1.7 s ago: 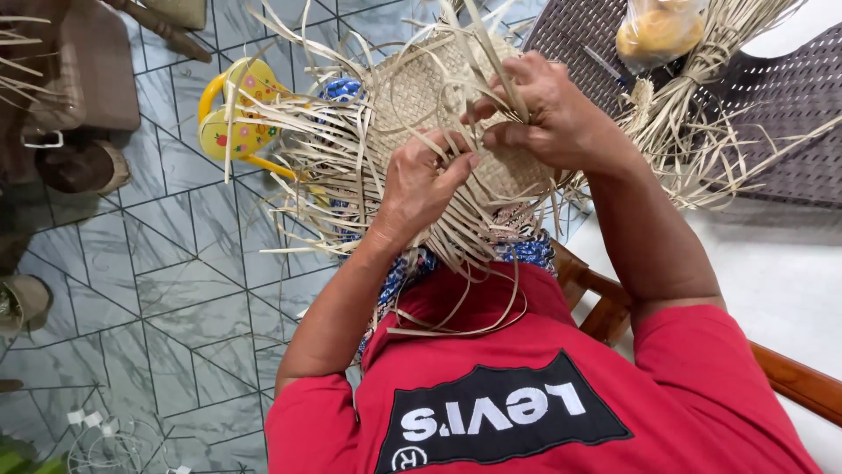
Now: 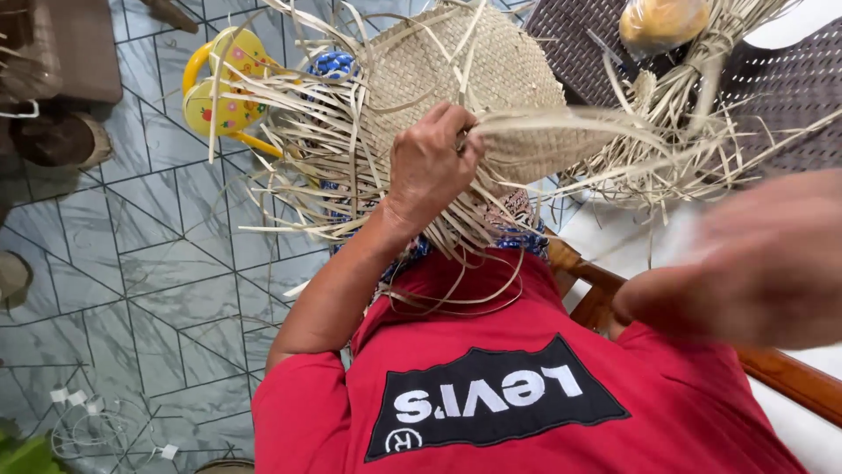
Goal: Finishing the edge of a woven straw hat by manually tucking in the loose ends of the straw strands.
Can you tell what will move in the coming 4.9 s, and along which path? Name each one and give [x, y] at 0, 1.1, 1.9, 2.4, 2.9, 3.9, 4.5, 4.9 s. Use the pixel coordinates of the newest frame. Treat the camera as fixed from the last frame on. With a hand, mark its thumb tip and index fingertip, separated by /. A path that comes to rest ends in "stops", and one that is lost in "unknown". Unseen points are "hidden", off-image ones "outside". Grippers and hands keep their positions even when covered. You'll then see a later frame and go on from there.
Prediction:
woven straw hat with loose strands: [454, 108] [442, 120] [434, 125] [435, 123] [433, 120] [429, 119] [439, 122] [439, 115]
left hand: [473, 128]/[466, 130] [303, 19]/[334, 73] [428, 147]/[427, 136] [481, 185]/[503, 167] [475, 176]/[479, 134] [19, 232]/outside [447, 176]/[429, 168] [446, 163]/[431, 172]
right hand: [595, 188]/[575, 100] [471, 183]/[518, 92] [490, 147]/[477, 138] [491, 135]/[491, 129] [499, 141]/[495, 133] [493, 132]/[491, 132] [489, 133]/[484, 139] [484, 138]/[493, 113]

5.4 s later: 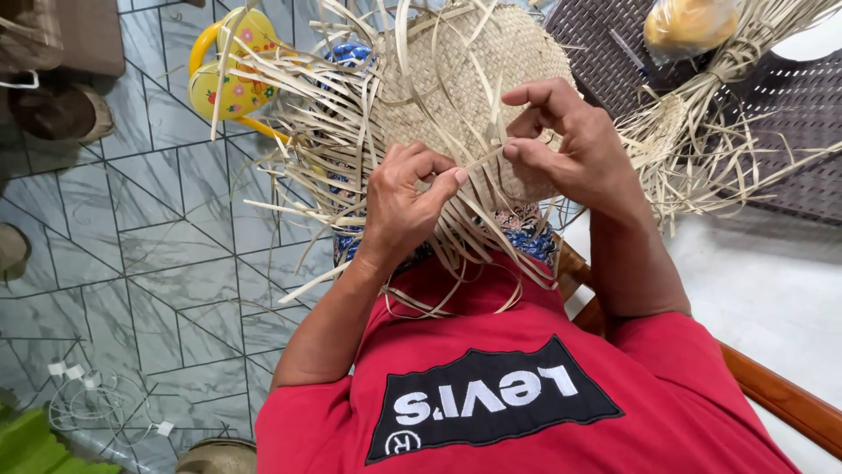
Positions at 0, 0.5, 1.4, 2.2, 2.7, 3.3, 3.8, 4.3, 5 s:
woven straw hat with loose strands: [463, 116] [465, 116] [456, 119] [453, 127] [457, 128] [453, 134] [454, 126] [451, 124] [460, 125]
left hand: [464, 171]/[452, 184] [456, 153]/[449, 167] [460, 156]/[452, 164] [451, 139]/[452, 143] [460, 153]/[462, 162] [463, 155]/[461, 165] [460, 164]/[452, 170] [454, 151]/[446, 163] [483, 147]/[478, 148]
right hand: [504, 148]/[507, 103] [538, 87]/[515, 72] [458, 145]/[474, 132] [478, 205]/[471, 196] [476, 175]/[502, 175] [481, 186]/[501, 202] [489, 134]/[487, 129] [483, 170]/[494, 160] [537, 173]/[529, 164]

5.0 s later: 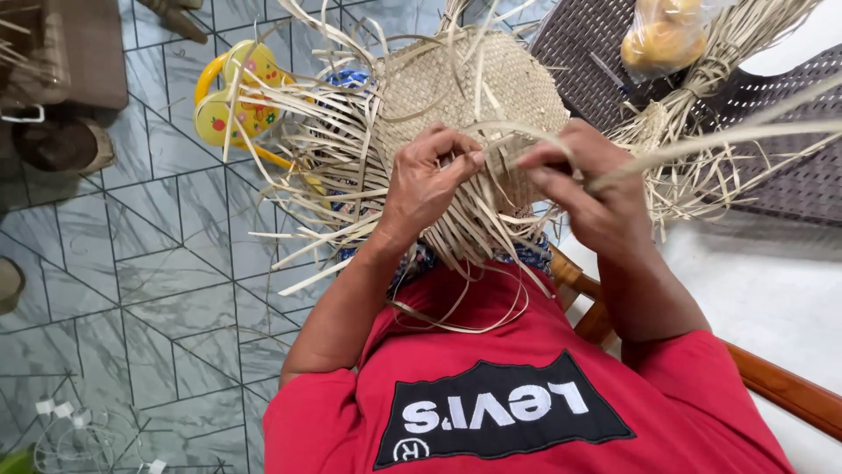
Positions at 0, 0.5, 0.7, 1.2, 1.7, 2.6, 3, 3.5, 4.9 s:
left hand: [482, 156]/[477, 157] [474, 163]/[473, 167] [485, 168]/[481, 176] [488, 172]/[489, 163] [477, 145]/[479, 147] [480, 152]/[476, 151] [490, 158]/[480, 164] [483, 148]/[480, 133] [482, 136]/[475, 146]
right hand: [534, 176]/[526, 168] [502, 184]/[511, 192] [503, 157]/[507, 180] [475, 136]/[474, 128] [499, 191]/[495, 182] [496, 182]/[513, 181] [534, 141]/[538, 130] [490, 130]/[501, 123] [793, 252]/[782, 231]

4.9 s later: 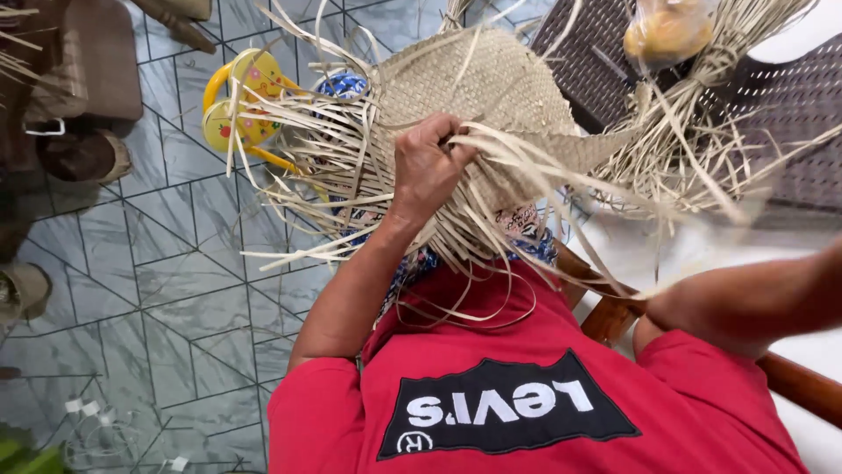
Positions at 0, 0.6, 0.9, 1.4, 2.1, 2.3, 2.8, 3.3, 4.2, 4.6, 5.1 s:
woven straw hat with loose strands: [460, 132] [455, 130] [456, 128] [455, 127] [447, 131] [443, 131] [442, 132] [454, 130] stops
left hand: [473, 136]/[466, 146] [478, 148]/[474, 157] [486, 148]/[479, 157] [480, 129]/[479, 157] [489, 110]/[487, 120] [507, 128]/[493, 111] [506, 100]/[546, 31] unknown
right hand: [779, 244]/[767, 223] [475, 208]/[510, 147] [473, 185]/[522, 123] [485, 198]/[487, 172] [494, 162]/[513, 155] [511, 167]/[516, 147] [508, 174]/[521, 176] [503, 165]/[508, 145] [505, 134]/[504, 139] [512, 130]/[511, 133] [496, 136]/[494, 140]

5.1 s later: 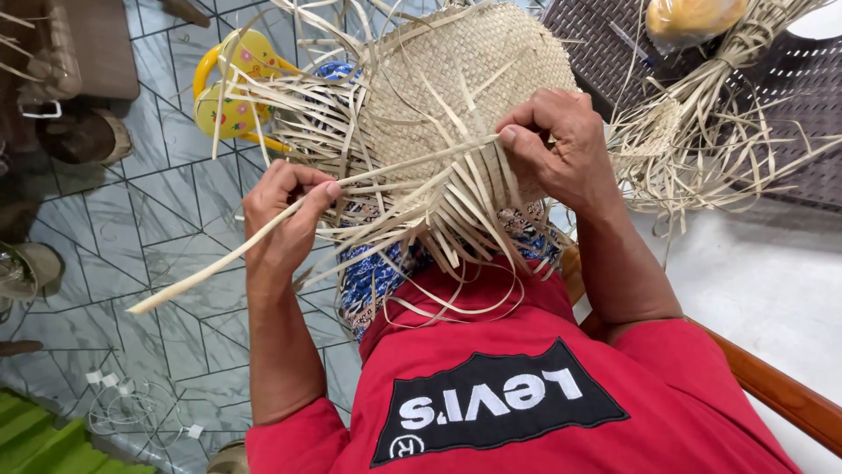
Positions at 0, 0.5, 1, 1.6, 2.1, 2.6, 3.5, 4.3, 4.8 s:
woven straw hat with loose strands: [460, 121] [452, 120] [456, 128] [462, 126] [448, 127] [443, 133] [447, 138] [451, 135] [451, 133]
left hand: [337, 185]/[332, 187] [244, 350]/[346, 314] [469, 163]/[455, 161] [458, 154]/[458, 147] [455, 143]/[457, 145] [448, 137]/[452, 138] [458, 164]/[463, 152] [448, 154]/[453, 158] [458, 152]/[458, 156]
right hand: [506, 132]/[504, 136] [506, 128]/[517, 142] [509, 136]/[517, 149] [501, 131]/[506, 147] [481, 125]/[480, 118] [452, 175]/[466, 171] [492, 141]/[494, 127] [499, 143]/[504, 153] [497, 136]/[508, 144]

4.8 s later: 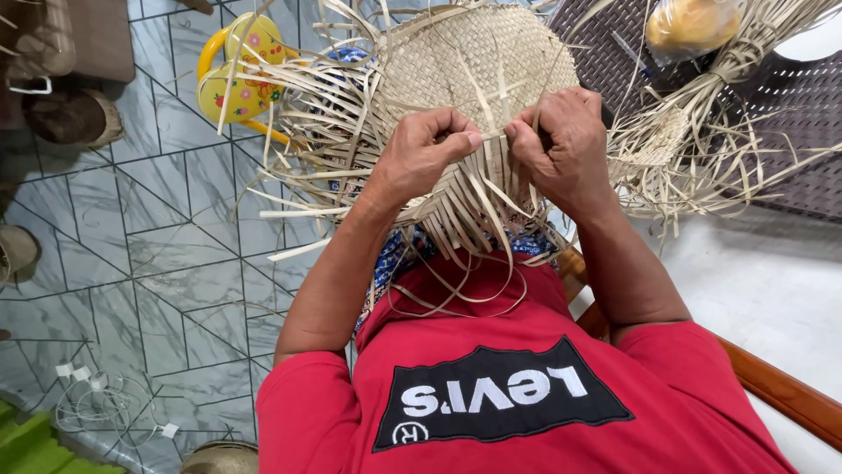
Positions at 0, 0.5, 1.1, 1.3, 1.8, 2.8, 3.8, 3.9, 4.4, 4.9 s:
left hand: [475, 137]/[474, 142] [476, 141]/[472, 141] [480, 134]/[473, 132] [487, 136]/[478, 145] [499, 131]/[481, 145] [486, 129]/[488, 135] [496, 137]/[486, 144] [495, 139]/[483, 146] [488, 113]/[486, 116] [493, 119]/[493, 123]
right hand: [513, 124]/[523, 133] [528, 120]/[523, 141] [522, 118]/[519, 126] [518, 122]/[519, 133] [524, 128]/[518, 120] [497, 151]/[511, 154] [503, 106]/[516, 107] [493, 108]/[513, 111] [504, 160]/[517, 161] [593, 159]/[584, 165]

